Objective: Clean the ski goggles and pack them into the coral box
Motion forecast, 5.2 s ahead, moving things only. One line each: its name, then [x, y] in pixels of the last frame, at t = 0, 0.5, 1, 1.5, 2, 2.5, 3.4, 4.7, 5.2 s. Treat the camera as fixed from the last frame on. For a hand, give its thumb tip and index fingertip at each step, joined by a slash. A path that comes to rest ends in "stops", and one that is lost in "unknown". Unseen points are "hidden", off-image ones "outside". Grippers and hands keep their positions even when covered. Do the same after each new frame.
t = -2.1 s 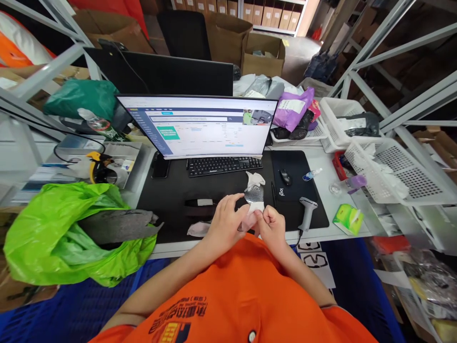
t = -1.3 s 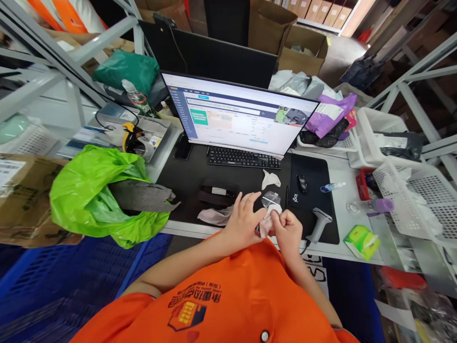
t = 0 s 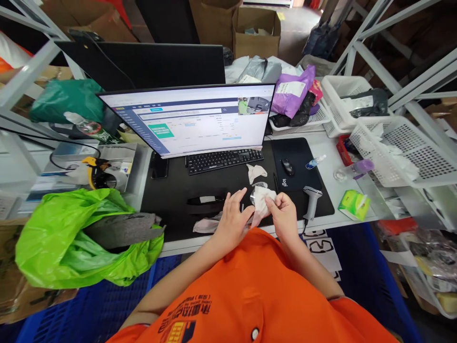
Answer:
dark-lensed goggles: [257, 195] [246, 190] [244, 191] [242, 193] [245, 191] [245, 192] [246, 200] [259, 212] [254, 214]
white cleaning wipe: [261, 201] [246, 198] [246, 197] [241, 197] [244, 199] [245, 199] [255, 199] hidden [260, 216]
left hand: [248, 219]/[251, 213] [242, 208]/[240, 209] [240, 207]/[241, 205] [241, 209]/[239, 214] [241, 208]/[244, 205] [242, 209]/[245, 207] [245, 213]/[245, 213] [245, 225]/[246, 227] [240, 224]/[245, 228]
right hand: [265, 199]/[278, 209] [247, 203]/[263, 215] [254, 193]/[266, 202] [240, 201]/[258, 212] [241, 202]/[257, 218] [244, 202]/[258, 218] [258, 189]/[273, 200] unknown

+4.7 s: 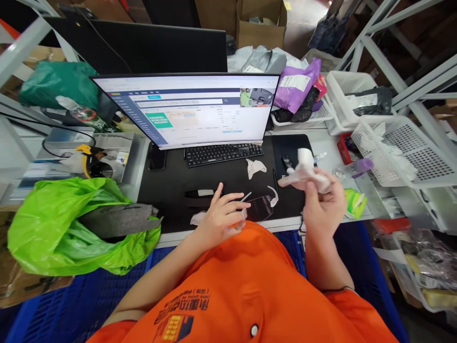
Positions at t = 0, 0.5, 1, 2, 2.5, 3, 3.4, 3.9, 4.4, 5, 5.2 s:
dark-lensed goggles: [258, 207] [253, 209] hidden hidden hidden [253, 199] [251, 190] [245, 190] [239, 186] [236, 185] [234, 186]
white cleaning wipe: hidden [259, 210] [258, 228] [258, 225] [256, 223] [283, 176] [267, 197] [242, 198] [242, 182] [242, 186] [236, 179]
left hand: [243, 219]/[245, 221] [239, 218]/[244, 222] [244, 229]/[244, 230] [245, 224]/[247, 227] [243, 222]/[246, 225] [243, 210]/[242, 212] [246, 206]/[243, 208] [239, 208]/[240, 212] [238, 204]/[240, 205] [235, 201]/[236, 207] [236, 201]/[237, 202]

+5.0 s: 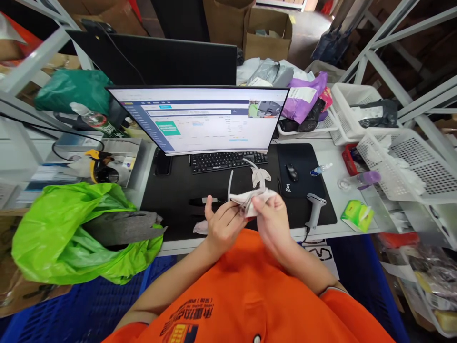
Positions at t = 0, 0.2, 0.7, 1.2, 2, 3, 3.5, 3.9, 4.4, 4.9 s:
dark-lensed goggles: [245, 198] [242, 199] [245, 204] [250, 208] [247, 209] [248, 207] [244, 207] [244, 207] [247, 217] [253, 221]
white cleaning wipe: [252, 200] [245, 192] [249, 196] [252, 207] [252, 202] [252, 210] [246, 201] [249, 203] [253, 212] [271, 229]
left hand: [243, 214]/[244, 220] [244, 213]/[244, 215] [243, 218]/[244, 220] [243, 220]/[243, 224] [245, 221]/[245, 224] [248, 217]/[245, 223] [243, 210]/[242, 217] [250, 214]/[243, 210] [242, 218]/[251, 193] [241, 217]/[245, 210]
right hand: [251, 200]/[265, 209] [256, 186]/[260, 186] [252, 191]/[259, 192] [252, 210]/[263, 220] [255, 196]/[263, 198] [248, 208]/[264, 215] [241, 211]/[255, 226] [245, 209]/[262, 221] [242, 213]/[265, 216] [267, 222]/[275, 217]

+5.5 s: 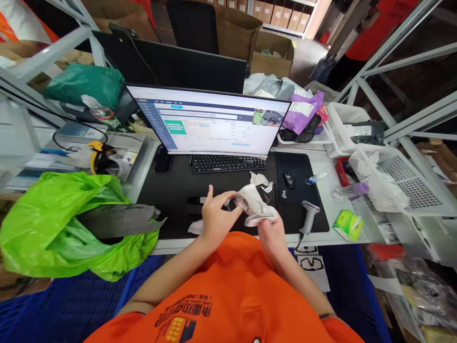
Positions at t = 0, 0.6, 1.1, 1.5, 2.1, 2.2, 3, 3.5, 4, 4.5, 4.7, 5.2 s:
dark-lensed goggles: [243, 204] [239, 195] [241, 190] [242, 191] [245, 199] [248, 199] [256, 207] [252, 218] [253, 221] [252, 219] [246, 220] [237, 212]
white cleaning wipe: [256, 205] [249, 186] [248, 186] [240, 193] [250, 195] [253, 193] [252, 218] [262, 228] [265, 227] [268, 229] [255, 227] [251, 205]
left hand: [240, 200]/[239, 197] [237, 199]/[238, 194] [237, 197]/[236, 189] [235, 197]/[233, 197] [239, 203]/[238, 200] [240, 204]/[240, 201] [245, 216]/[252, 212] [244, 218]/[255, 210] [244, 219]/[255, 212] [242, 217]/[252, 208] [244, 218]/[252, 215] [235, 222]/[233, 200]
right hand: [259, 216]/[256, 219] [255, 183]/[268, 196] [251, 180]/[260, 187] [240, 194]/[253, 204] [252, 191]/[265, 201] [259, 187]/[268, 196] [252, 222]/[258, 226] [260, 231]/[274, 226] [262, 231]/[277, 221] [262, 234]/[278, 220] [246, 228]/[263, 221] [253, 209]/[268, 212]

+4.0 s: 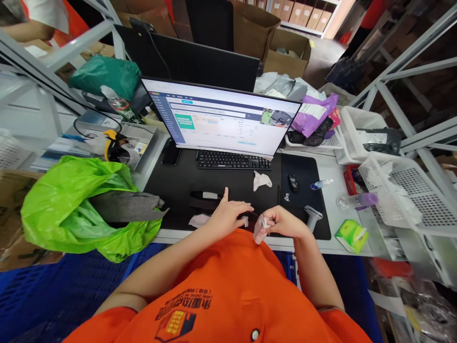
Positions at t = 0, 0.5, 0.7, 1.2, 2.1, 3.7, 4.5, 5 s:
dark-lensed goggles: [251, 220] [250, 218] [245, 219] [236, 210] [247, 202] [232, 206] [217, 194] [240, 211]
white cleaning wipe: [262, 228] [267, 230] [255, 225] [255, 204] [259, 214] hidden [272, 186] [272, 186]
left hand: [243, 218]/[254, 212] [240, 215]/[251, 208] [243, 217]/[251, 214] [234, 220]/[233, 197] [248, 225]/[242, 231] [231, 230]/[238, 236] [239, 219]/[243, 219] [221, 227]/[221, 218]
right hand: [258, 231]/[275, 223] [259, 234]/[277, 223] [244, 227]/[261, 222] [252, 208]/[267, 213] [261, 200]/[273, 213] unknown

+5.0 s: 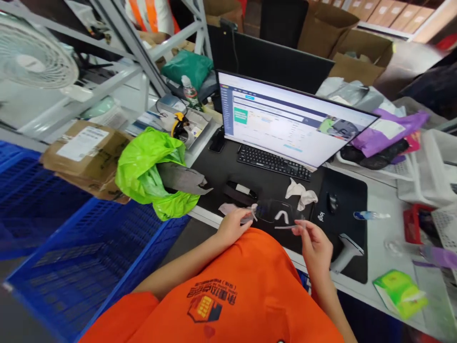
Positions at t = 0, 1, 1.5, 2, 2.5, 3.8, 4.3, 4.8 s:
dark-lensed goggles: [274, 213] [274, 229] [270, 225] [273, 225] [283, 224] [283, 211] [292, 203] [284, 206]
left hand: [251, 222]/[253, 214] [250, 214]/[255, 215] [255, 212]/[255, 215] [259, 213]/[257, 215] [267, 212]/[267, 209] [271, 201]/[270, 205] [278, 191]/[280, 192] [270, 194]/[274, 195]
right hand: [301, 226]/[296, 223] [296, 234]/[291, 230] [296, 239]/[291, 232] [297, 240]/[292, 232] [303, 234]/[299, 231] [300, 219]/[295, 217] [311, 209]/[308, 205] [302, 214]/[296, 210]

